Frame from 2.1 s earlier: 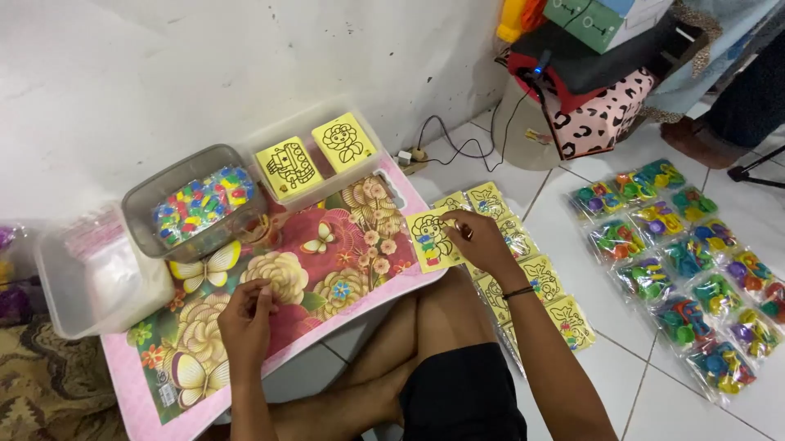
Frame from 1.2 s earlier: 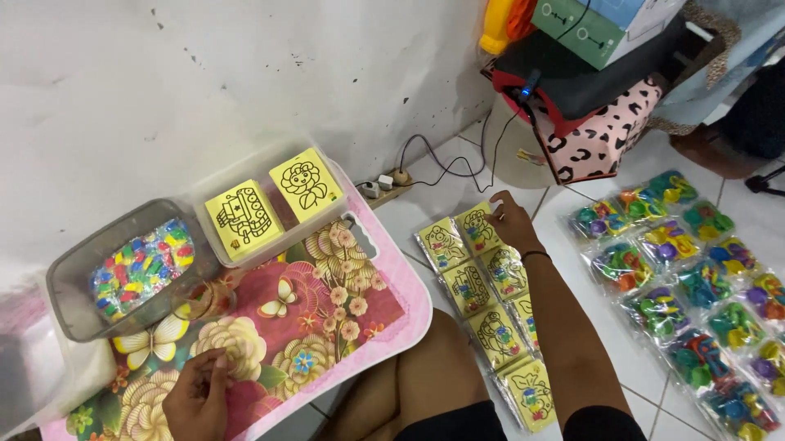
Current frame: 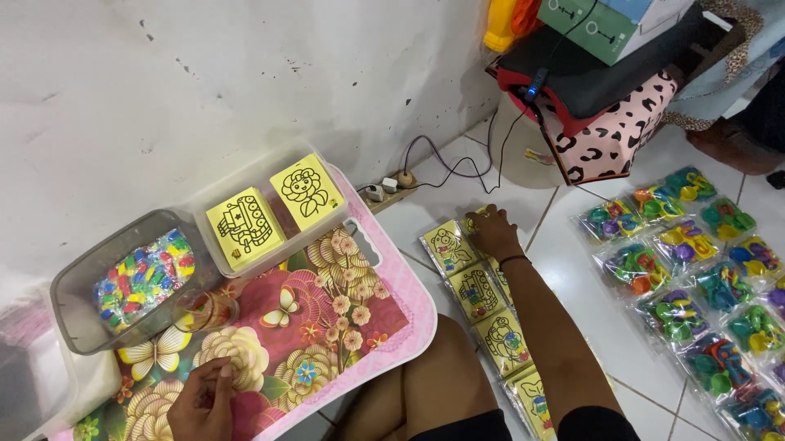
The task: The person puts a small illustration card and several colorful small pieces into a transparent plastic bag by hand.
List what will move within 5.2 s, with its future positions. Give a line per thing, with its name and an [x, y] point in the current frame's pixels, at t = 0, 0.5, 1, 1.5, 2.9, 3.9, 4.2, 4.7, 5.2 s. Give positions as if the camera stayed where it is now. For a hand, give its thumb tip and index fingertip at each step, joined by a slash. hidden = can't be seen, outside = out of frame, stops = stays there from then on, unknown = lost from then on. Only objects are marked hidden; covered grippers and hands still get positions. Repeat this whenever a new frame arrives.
bagged yellow flower card with colorful pieces: [478, 225] [477, 227] [478, 227] [461, 233] [475, 263] stops
transparent plastic bag: hidden hidden hidden hidden hidden [80, 311] [66, 327] [100, 386] [256, 333]
left hand: [229, 373]/[227, 365] [229, 373]/[227, 366] [228, 372]/[227, 363] [221, 377]/[221, 366] [35, 376]/[29, 365] [105, 328]/[107, 328] [71, 338]/[82, 331] [91, 393]/[93, 392] [241, 377]/[239, 376]
right hand: [474, 236]/[469, 215] [472, 234]/[469, 216] [477, 233]/[477, 221] [451, 220]/[449, 207] [276, 313]/[275, 308] [280, 305]/[278, 302] [281, 308]/[280, 303] [268, 313]/[268, 316] [282, 312]/[274, 306]

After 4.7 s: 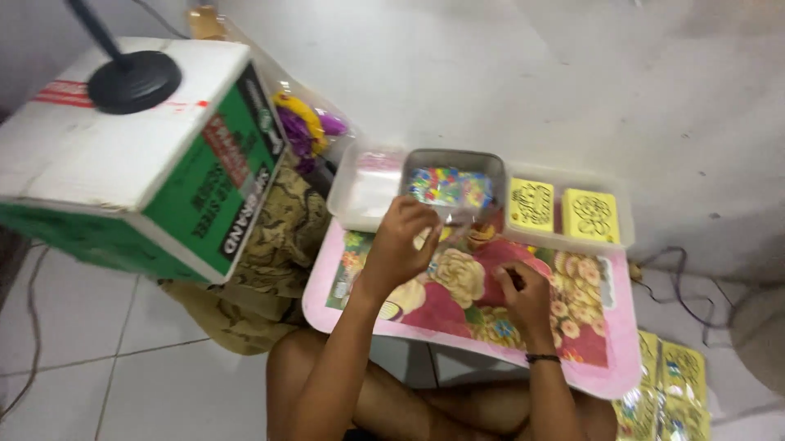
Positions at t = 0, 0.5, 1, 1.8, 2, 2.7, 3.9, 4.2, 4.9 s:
transparent plastic bag: [444, 229] [496, 275] [497, 277] [491, 276] [491, 266] [482, 276] [483, 274] [488, 272] [475, 278]
left hand: [437, 229]/[438, 229] [482, 293]/[478, 291] [467, 279]/[474, 262] [460, 267]/[465, 280] [460, 267]/[461, 283] [462, 266]/[458, 289] [460, 266]/[461, 269] [457, 263]/[456, 271] [454, 258]/[455, 272]
right hand: [501, 270]/[494, 272] [513, 277]/[508, 269] [535, 269]/[532, 264] [530, 272]/[529, 278] [529, 271]/[524, 279] [522, 269]/[503, 284] [523, 263]/[499, 271] [540, 264]/[512, 273] [599, 220]/[601, 217]

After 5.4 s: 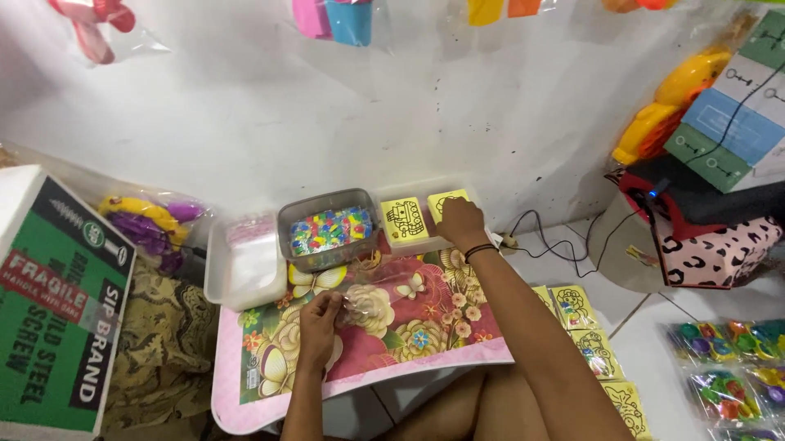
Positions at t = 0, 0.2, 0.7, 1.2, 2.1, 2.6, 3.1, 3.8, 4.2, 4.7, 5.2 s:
yellow flower illustration card: [450, 207] [449, 207] [449, 209] [425, 261] [415, 268] [423, 268] [421, 270] [417, 278] [413, 280] [404, 287] [393, 291]
left hand: [336, 295]/[347, 300] [336, 296]/[346, 301] [337, 297]/[347, 302] [324, 293]/[331, 301] [331, 296]/[337, 307] [334, 295]/[342, 305] [340, 295]/[346, 304] stops
right hand: [445, 226]/[452, 219] [440, 224]/[444, 221] [447, 213]/[449, 204] [444, 256]/[440, 248] [431, 266]/[441, 249] [439, 264]/[449, 248] [437, 266]/[447, 248] [432, 266]/[442, 246] [433, 266]/[437, 251] [409, 285]/[420, 254] [412, 281]/[420, 255]

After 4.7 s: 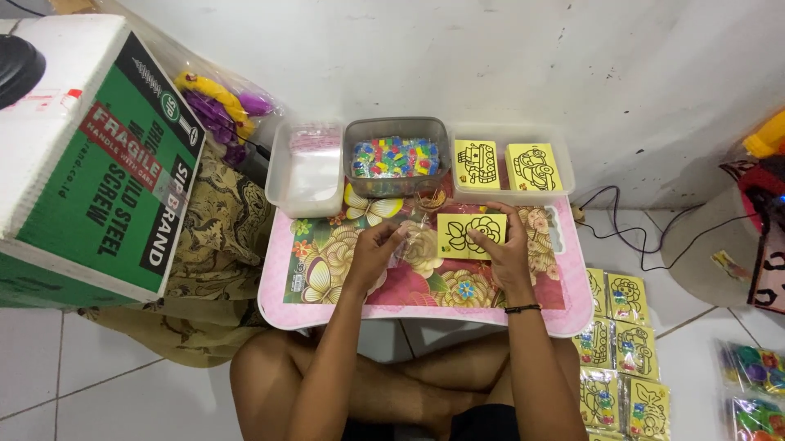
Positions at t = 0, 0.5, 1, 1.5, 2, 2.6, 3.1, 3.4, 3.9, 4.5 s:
yellow flower illustration card: [472, 235] [457, 236] [449, 237] [442, 240] [433, 241] [427, 241] [420, 241] stops
right hand: [472, 233]/[491, 204] [475, 231]/[490, 206] [473, 229]/[475, 219] [467, 230]/[477, 213] [465, 231]/[466, 224] [463, 237]/[461, 226] [467, 237]/[457, 230] [467, 237]/[457, 230] [467, 241]/[457, 234] [455, 251]/[453, 235]

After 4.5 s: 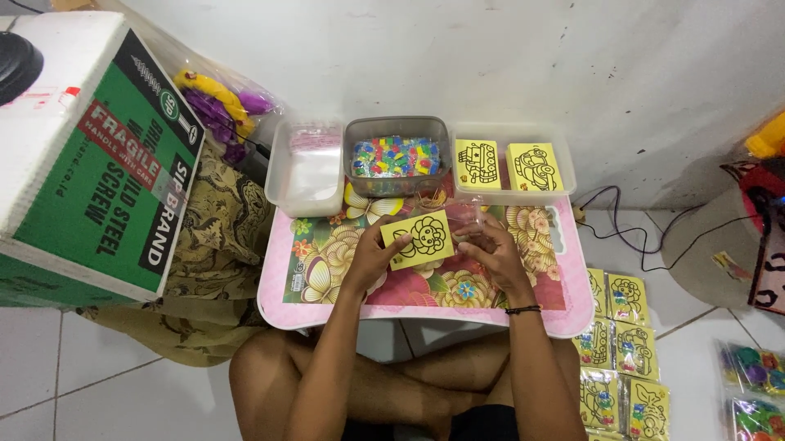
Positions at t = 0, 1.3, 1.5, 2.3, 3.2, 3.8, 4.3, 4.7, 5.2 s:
transparent plastic bag: [429, 235] [435, 241] [430, 227] [426, 228] [426, 225] [426, 225] [423, 224] [416, 222] [411, 217]
left hand: [411, 235]/[409, 227] [420, 246]/[419, 246] [416, 243]/[414, 237] [419, 250]/[419, 226] [422, 249]/[418, 234] [424, 249]/[418, 233] [423, 245]/[418, 230] [413, 243]/[412, 226] [410, 237]/[407, 219]
right hand: [457, 249]/[455, 233] [458, 249]/[460, 225] [461, 241]/[470, 208] [445, 250]/[443, 248] [454, 247]/[451, 244] [457, 243]/[453, 241] [461, 240]/[455, 240] [463, 236]/[458, 237] [468, 200]/[463, 201]

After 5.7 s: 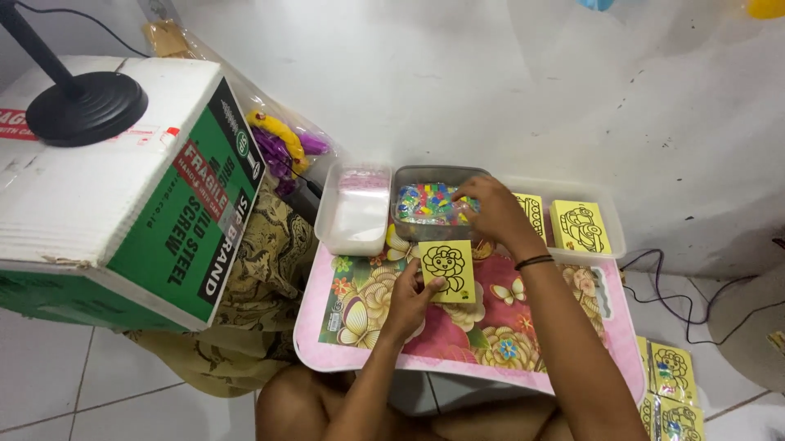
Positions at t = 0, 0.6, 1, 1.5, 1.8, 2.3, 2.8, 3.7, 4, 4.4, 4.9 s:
transparent plastic bag: [446, 260] [432, 245] [432, 247] [430, 247] [436, 256] [458, 282] [464, 297] [464, 304] [465, 302] [467, 305] [467, 314]
yellow flower illustration card: [448, 271] [435, 255] [435, 257] [432, 257] [436, 266] [451, 292] [455, 307] [454, 307] [453, 305] [456, 308] [460, 315]
small packet of colorful pieces: hidden hidden hidden [473, 206] [518, 246] [511, 274] [503, 275] [486, 295] [479, 300] [474, 308] [473, 319]
left hand: [447, 277]/[442, 264] [433, 264]/[428, 253] [432, 265]/[429, 254] [430, 267]/[426, 252] [431, 273]/[427, 258] [446, 291]/[443, 285] [451, 306]/[449, 298] [449, 304]/[445, 278] [452, 301]/[451, 279] [457, 304]/[458, 282] [459, 312]/[461, 284]
right hand: [464, 210]/[457, 203] [442, 207]/[442, 194] [444, 207]/[443, 197] [468, 205]/[461, 191] [521, 252]/[524, 242] [520, 276]/[521, 263] [521, 275]/[521, 260] [493, 289]/[497, 279] [487, 294]/[494, 283] [482, 302]/[498, 274] [481, 316]/[486, 303]

